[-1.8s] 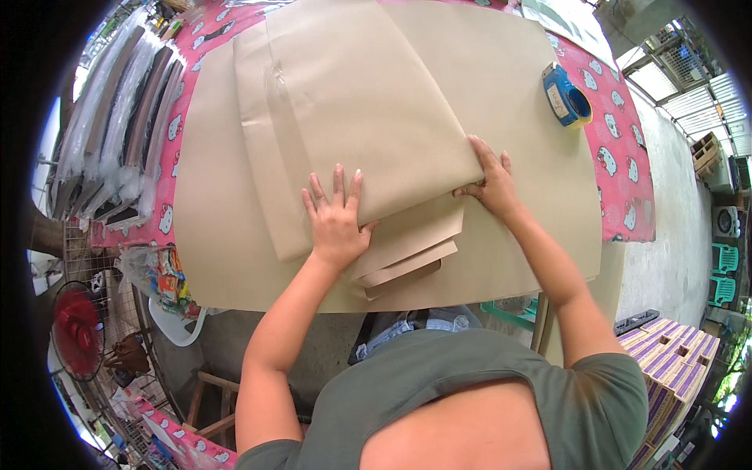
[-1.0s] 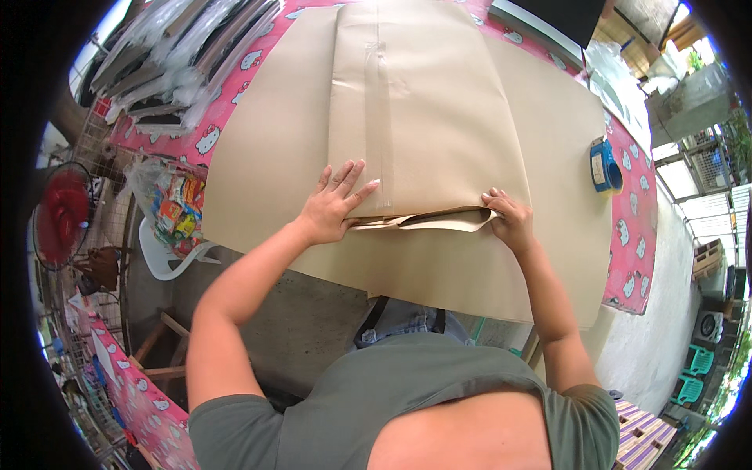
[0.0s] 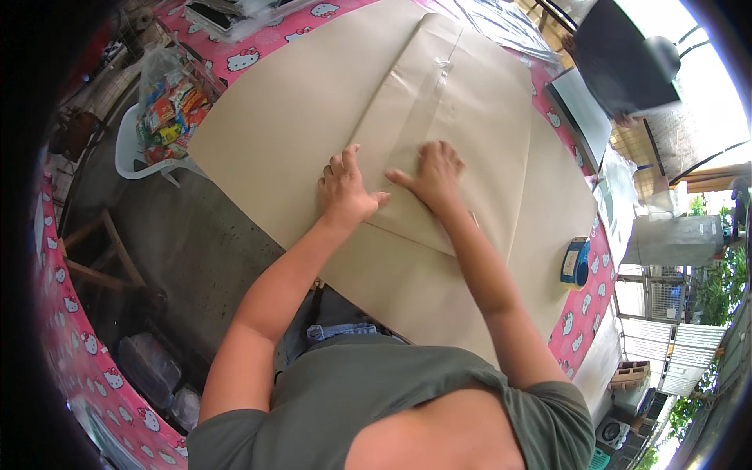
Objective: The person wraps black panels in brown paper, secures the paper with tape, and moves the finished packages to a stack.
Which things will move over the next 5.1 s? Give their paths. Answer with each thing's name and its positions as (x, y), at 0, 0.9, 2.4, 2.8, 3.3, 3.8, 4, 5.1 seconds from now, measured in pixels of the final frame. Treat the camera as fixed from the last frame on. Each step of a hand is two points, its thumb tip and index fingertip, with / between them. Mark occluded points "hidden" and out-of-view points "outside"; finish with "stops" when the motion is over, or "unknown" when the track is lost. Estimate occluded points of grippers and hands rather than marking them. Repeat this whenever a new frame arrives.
brown paper-wrapped package: (447, 135) (423, 138) (414, 133) (422, 125) (430, 124) (385, 105) (410, 118) (424, 136)
blue tape dispenser: (576, 262) (580, 265) (454, 193) (560, 301) (540, 305) stops
left hand: (381, 195)/(352, 148) (308, 123)/(299, 67) (377, 132)/(372, 103) (370, 135)/(365, 99) (435, 272)/(427, 261) (319, 138)/(302, 122) (359, 112)/(332, 98) (394, 129)/(406, 113)
right hand: (400, 181)/(430, 159) (567, 267)/(594, 279) (444, 189)/(447, 192) (536, 304)/(561, 292) (422, 114)/(431, 93) (451, 52)/(470, 56) (488, 93)/(497, 104) (355, 235)/(370, 213)

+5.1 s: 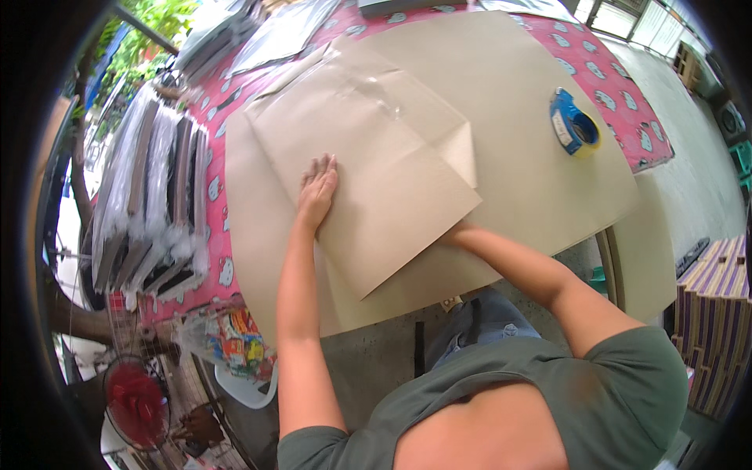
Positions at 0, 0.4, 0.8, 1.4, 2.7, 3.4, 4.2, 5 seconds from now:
brown paper-wrapped package: (358, 153) (361, 148) (372, 148) (363, 143) (351, 143) (362, 138) (349, 126) (352, 117)
left hand: (339, 177)/(333, 158) (349, 242)/(338, 202) (340, 223)/(300, 208) (322, 243)/(337, 247) (366, 229)/(340, 192) (380, 210)/(353, 168) (369, 199)/(347, 173) (358, 179)/(303, 196)
right hand: (413, 255)/(405, 230) (396, 223)/(389, 209) (491, 131)/(497, 107) (476, 126)/(479, 145) (384, 211)/(355, 172) (439, 164)/(406, 130) (439, 150)/(435, 140) (335, 157)/(321, 128)

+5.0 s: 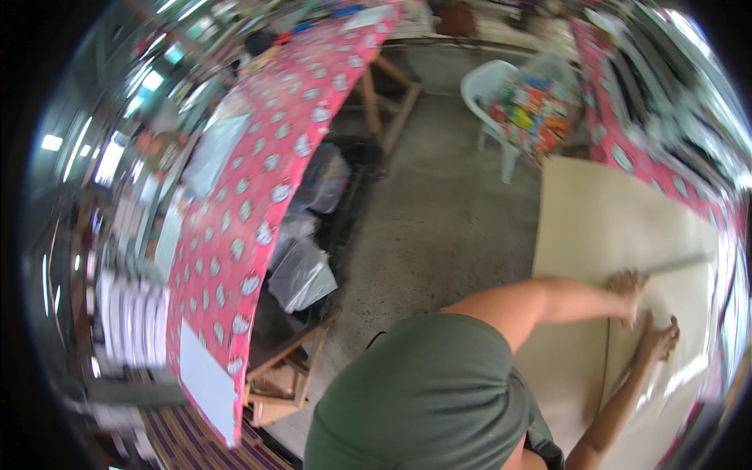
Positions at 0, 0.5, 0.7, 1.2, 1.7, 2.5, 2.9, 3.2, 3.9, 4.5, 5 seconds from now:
brown paper-wrapped package: (664, 347) (665, 338) (657, 307) (656, 309) (644, 296) (664, 325) (676, 311) (669, 319) (727, 372) outside outside
blue tape dispenser: outside outside outside outside (675, 254) (637, 393) outside outside stops
left hand: (625, 325)/(638, 267) (628, 310)/(644, 254) (622, 250)/(635, 212) (625, 250)/(633, 209) (631, 254)/(636, 209) (654, 293)/(664, 266) (646, 279)/(656, 254) (636, 223)/(629, 207) unknown
right hand: (647, 312)/(671, 312) (608, 377)/(620, 376) (588, 379)/(610, 380) outside (675, 251)/(686, 240) (632, 372)/(630, 378) outside (586, 419)/(593, 436) unknown

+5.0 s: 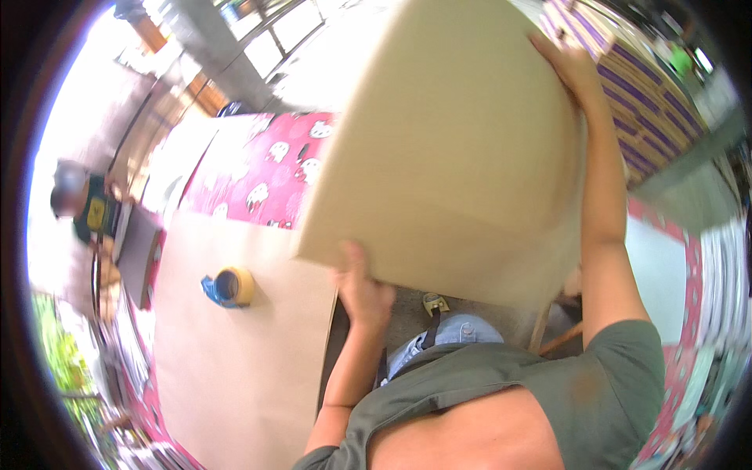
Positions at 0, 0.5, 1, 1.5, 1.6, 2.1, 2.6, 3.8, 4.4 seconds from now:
brown paper-wrapped package: (452, 153) (426, 208) (424, 214) (418, 217) (418, 221) (418, 244) stops
left hand: (354, 248)/(355, 235) (365, 243)/(355, 257) (375, 281)/(398, 269) (385, 274)/(396, 263) (388, 272)/(399, 265) (352, 397)/(363, 384) outside unknown
right hand: (538, 47)/(552, 56) (447, 152)/(467, 157) (457, 152)/(463, 177) (438, 154)/(443, 176) (436, 157)/(444, 175) (381, 207)/(380, 196) (275, 441)/(261, 432) outside outside

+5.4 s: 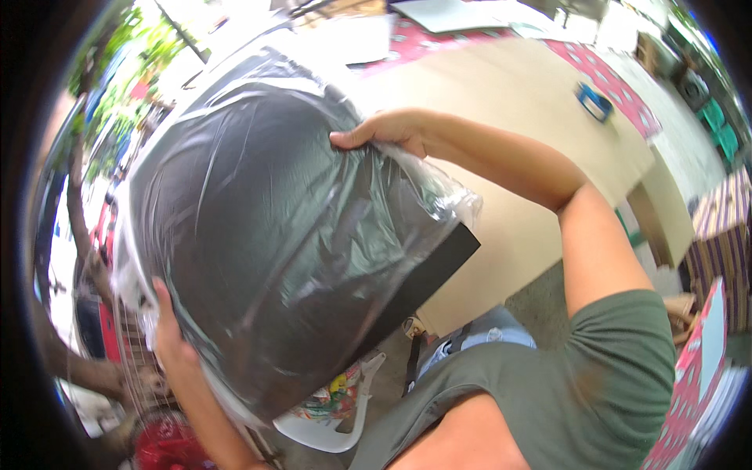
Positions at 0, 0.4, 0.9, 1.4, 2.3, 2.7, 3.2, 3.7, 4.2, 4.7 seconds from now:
blue tape dispenser: (593, 102) (593, 102) (593, 102) (593, 102) (593, 102) (601, 99) (632, 104) stops
black panels in clear plastic: (294, 235) (429, 120) (496, 63) (509, 78) (511, 140) (503, 137) (503, 137) (503, 137) (503, 137) hidden
brown paper sheet: (505, 153) (505, 153) (505, 153) (505, 153) (505, 153) (508, 157) (535, 146) (595, 132) (581, 137) (566, 114)
left hand: (156, 280)/(180, 275) (377, 319)/(298, 269) (483, 127)/(445, 120) (507, 113)/(477, 113) (480, 146)/(453, 165) (402, 321)/(400, 334) (414, 333)/(410, 344) (593, 208)/(592, 212) (608, 211)/(606, 204) (573, 205)/(572, 201)
right hand: (324, 136)/(329, 155) (570, 145)/(544, 115) (604, 104)/(598, 86) (596, 101)/(589, 92) (570, 114)/(576, 110) (605, 111)/(607, 101) (634, 131)/(640, 129) (637, 145)/(641, 146) (639, 135)/(637, 135) (568, 174)/(562, 181)

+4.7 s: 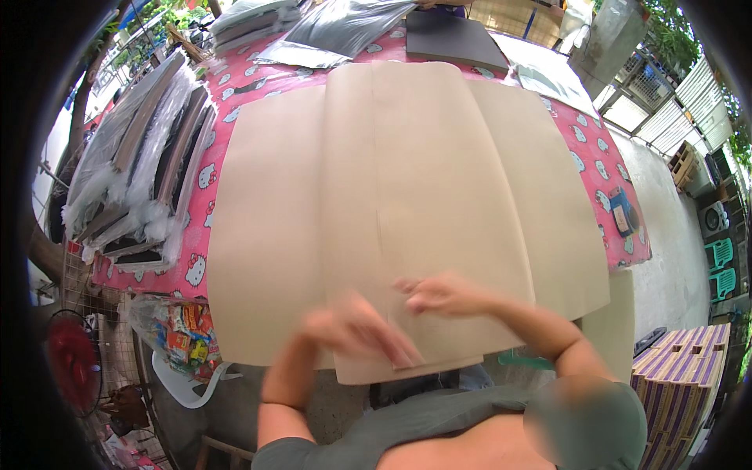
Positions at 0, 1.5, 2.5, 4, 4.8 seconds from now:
blue tape dispenser: (623, 213) (623, 213) (623, 213) (526, 268) (406, 141)
brown paper sheet: (423, 211) (394, 188) (454, 182) (400, 227) (389, 217)
left hand: (379, 333)/(398, 323) (411, 216)/(399, 188) (318, 155)/(299, 162) (325, 151)/(319, 156) (328, 151)/(321, 155)
right hand: (424, 284)/(422, 286) (425, 188)/(420, 191) (403, 211)/(404, 204) (525, 275)/(512, 239) (423, 138)/(396, 94)

